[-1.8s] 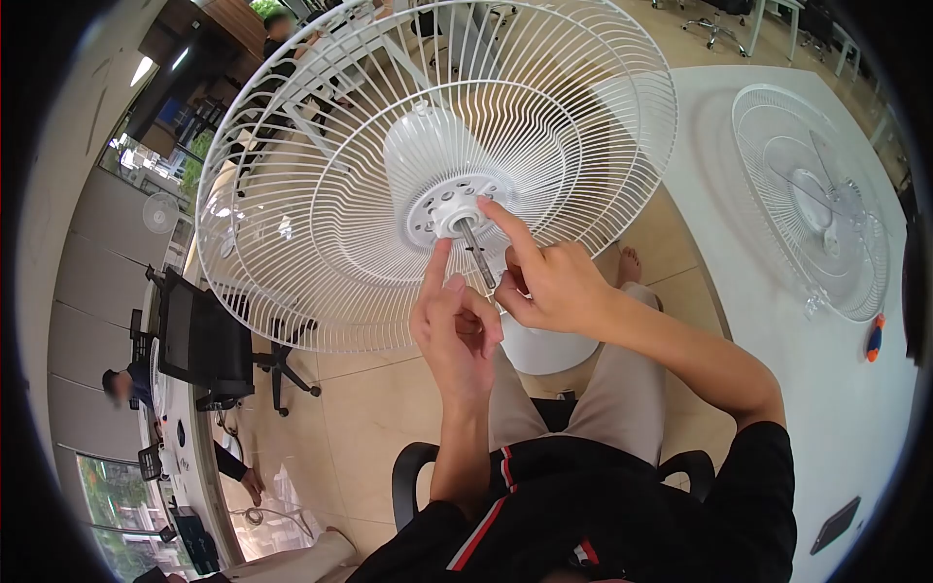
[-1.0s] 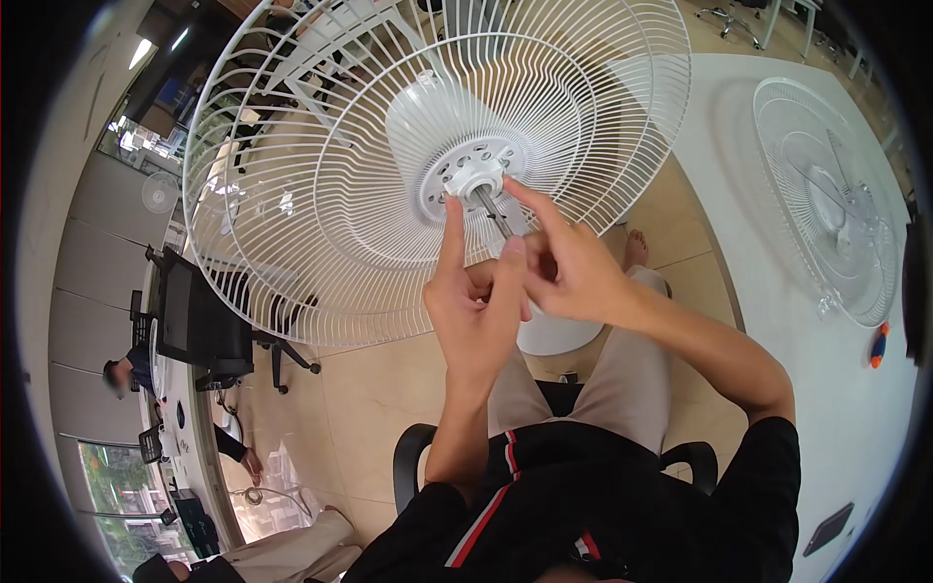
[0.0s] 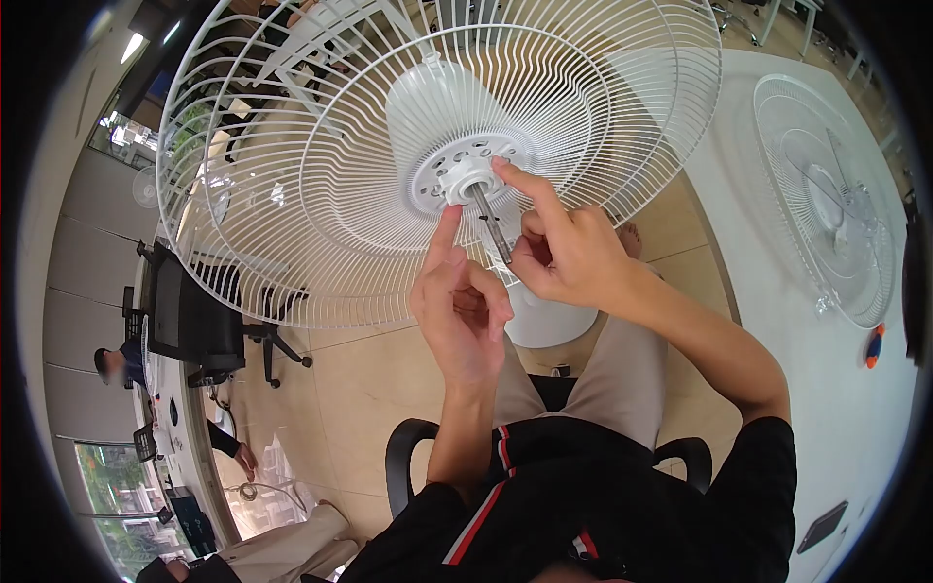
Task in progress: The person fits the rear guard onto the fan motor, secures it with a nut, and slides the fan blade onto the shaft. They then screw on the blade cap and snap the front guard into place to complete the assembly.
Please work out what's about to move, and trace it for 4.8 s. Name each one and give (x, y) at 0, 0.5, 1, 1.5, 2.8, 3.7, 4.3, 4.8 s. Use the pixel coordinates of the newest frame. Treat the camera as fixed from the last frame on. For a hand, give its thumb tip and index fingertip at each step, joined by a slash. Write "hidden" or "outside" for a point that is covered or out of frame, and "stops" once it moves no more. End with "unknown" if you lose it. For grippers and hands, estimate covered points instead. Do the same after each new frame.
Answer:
left hand: (440, 257)/(459, 209) (462, 249)/(451, 207) (477, 244)/(454, 203) (479, 242)/(452, 200) (412, 249)/(455, 210) (406, 242)/(450, 205) (420, 237)/(450, 201) (420, 248)/(438, 204)
right hand: (522, 251)/(505, 165) (523, 263)/(510, 172) (515, 273)/(513, 180) (510, 277)/(509, 181) (521, 240)/(498, 166) (509, 262)/(507, 167) (506, 269)/(507, 172) (617, 191)/(609, 155)

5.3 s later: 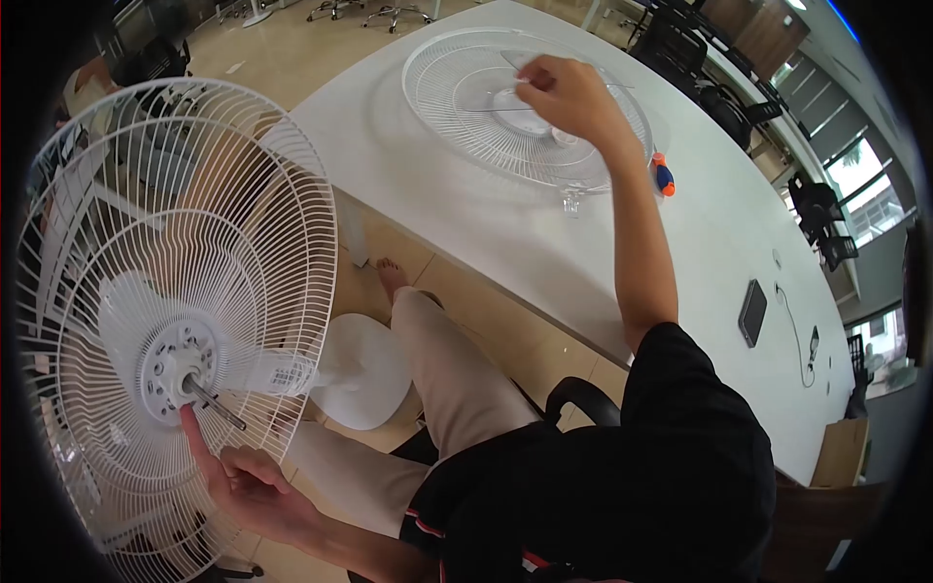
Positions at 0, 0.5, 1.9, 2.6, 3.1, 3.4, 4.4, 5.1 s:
clear plastic fan blade: (551, 85) (565, 94) (578, 93) outside (508, 132) (300, 453) (253, 440) (250, 438)
left hand: (205, 466)/(185, 415) (208, 482)/(187, 429) (227, 465)/(208, 415) (228, 482)/(212, 434) (281, 571)/(235, 520) (337, 552)/(275, 512) (286, 478)/(263, 467) (282, 477)/(255, 465)
right hand: (523, 91)/(525, 80) (532, 148)/(546, 142) (594, 119)/(598, 134) (689, 30)/(666, 19) (599, 133)/(576, 119) (359, 400)/(346, 396) (286, 398)/(272, 390) (288, 391)/(272, 386)

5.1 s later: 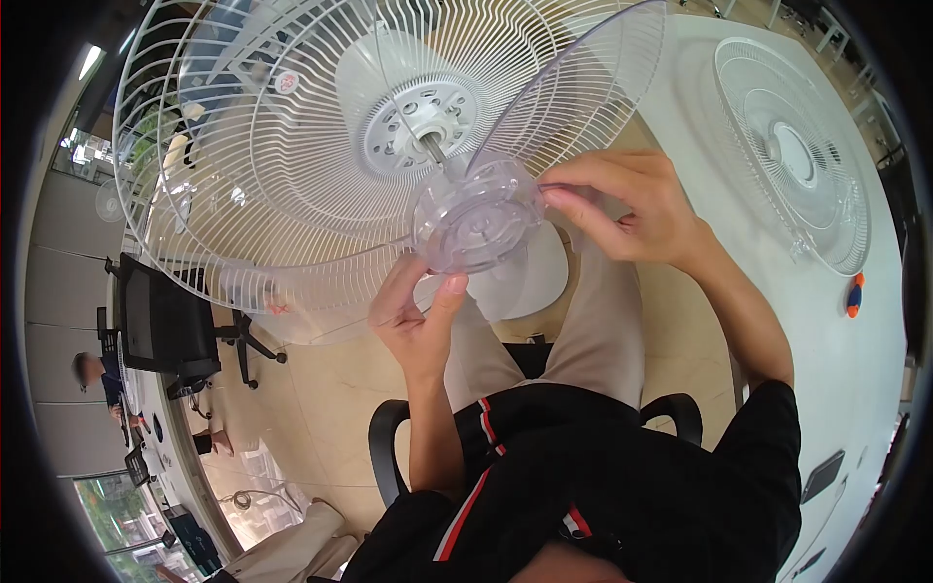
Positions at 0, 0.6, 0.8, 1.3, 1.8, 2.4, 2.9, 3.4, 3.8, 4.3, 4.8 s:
clear plastic fan blade: (477, 216) (467, 194) (467, 192) (469, 184) (466, 193) (466, 193) (466, 193) (468, 177) (465, 181) (469, 232) (470, 277)
white round blade cap: (771, 169) (771, 169) (771, 169) (771, 169) (771, 169) (777, 153) (781, 140) (782, 141) (767, 141) (544, 278) (499, 287)
left hand: (462, 273)/(438, 249) (447, 248)/(423, 232) (445, 246)/(418, 228) (442, 236)/(390, 207) (419, 302)/(364, 293) (480, 278)/(495, 262) (449, 253)/(482, 231) (442, 261)/(472, 199) (495, 270)/(461, 212) (456, 293)/(436, 267) (458, 313)/(404, 265)
right hand: (559, 199)/(550, 184) (546, 181)/(537, 160) (548, 178)/(541, 155) (576, 173)/(569, 150) (612, 164)/(597, 123) (827, 89)/(812, 70) (785, 155)/(777, 129) (784, 150)/(781, 129) (777, 166)/(765, 118) (576, 311)/(569, 258) (509, 303)/(539, 272)

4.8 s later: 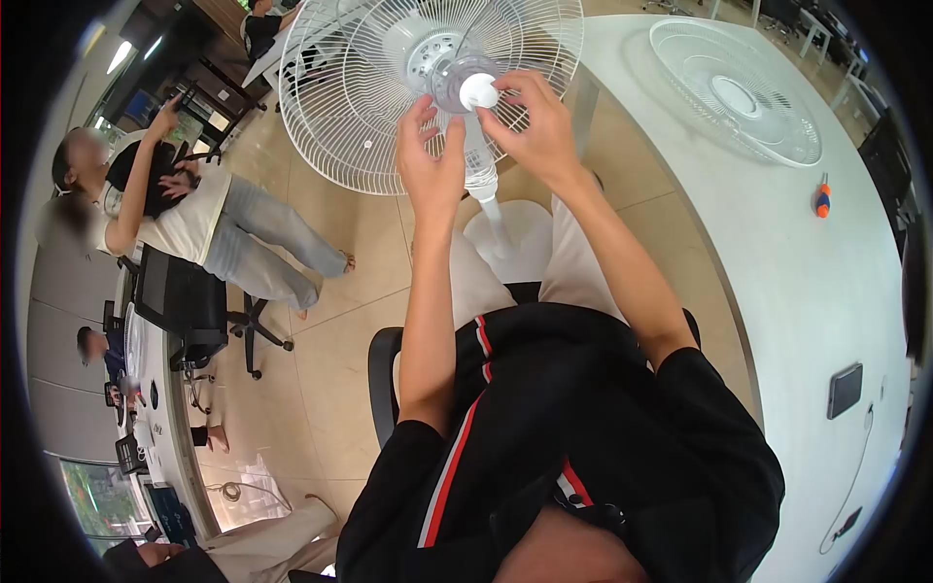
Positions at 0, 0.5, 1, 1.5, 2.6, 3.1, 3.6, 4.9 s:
clear plastic fan blade: (462, 85) (455, 83) (468, 70) (482, 77) (474, 75) stops
white round blade cap: (478, 93) (472, 89) (484, 80) (510, 85) (485, 84) (485, 90) (504, 82) (497, 86)
left hand: (456, 120)/(426, 96) (444, 97)/(415, 81) (466, 88)/(439, 76) (474, 93)/(441, 80) (472, 95)/(444, 81) (466, 107)/(445, 95) unknown
right hand: (486, 110)/(498, 84) (480, 109)/(484, 80) (480, 83)/(500, 93) (503, 98)/(528, 87) (505, 90)/(500, 68) (504, 104)/(506, 76) (505, 102)/(512, 80) (503, 105)/(510, 84)

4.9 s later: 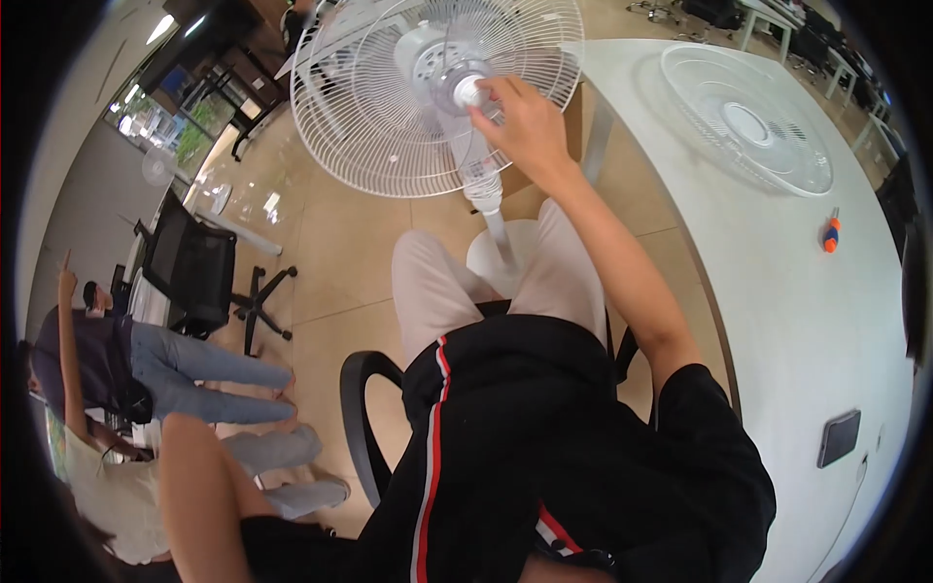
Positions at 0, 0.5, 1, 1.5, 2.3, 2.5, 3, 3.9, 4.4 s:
right hand: (478, 112)/(486, 92) (477, 109)/(484, 87) (473, 109)/(480, 87) (475, 109)/(481, 87) (460, 108)/(478, 84) (457, 109)/(479, 89) (463, 113)/(484, 100) (464, 109)/(475, 84) (472, 111)/(486, 90)

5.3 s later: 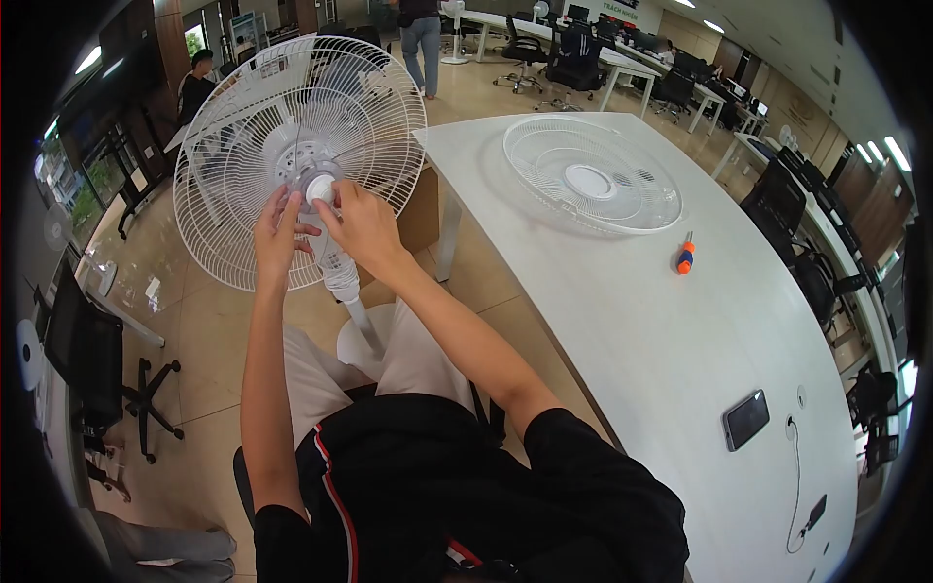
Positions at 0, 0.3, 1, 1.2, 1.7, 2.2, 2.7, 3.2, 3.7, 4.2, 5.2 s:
right hand: (321, 204)/(338, 194) (326, 185)/(340, 211) (319, 193)/(333, 194) (312, 207)/(323, 186) (317, 208)/(322, 189) (317, 210)/(315, 188) (319, 212)/(314, 191) (317, 214)/(319, 191) (316, 214)/(321, 188) (307, 225)/(312, 196) (306, 229)/(308, 205)

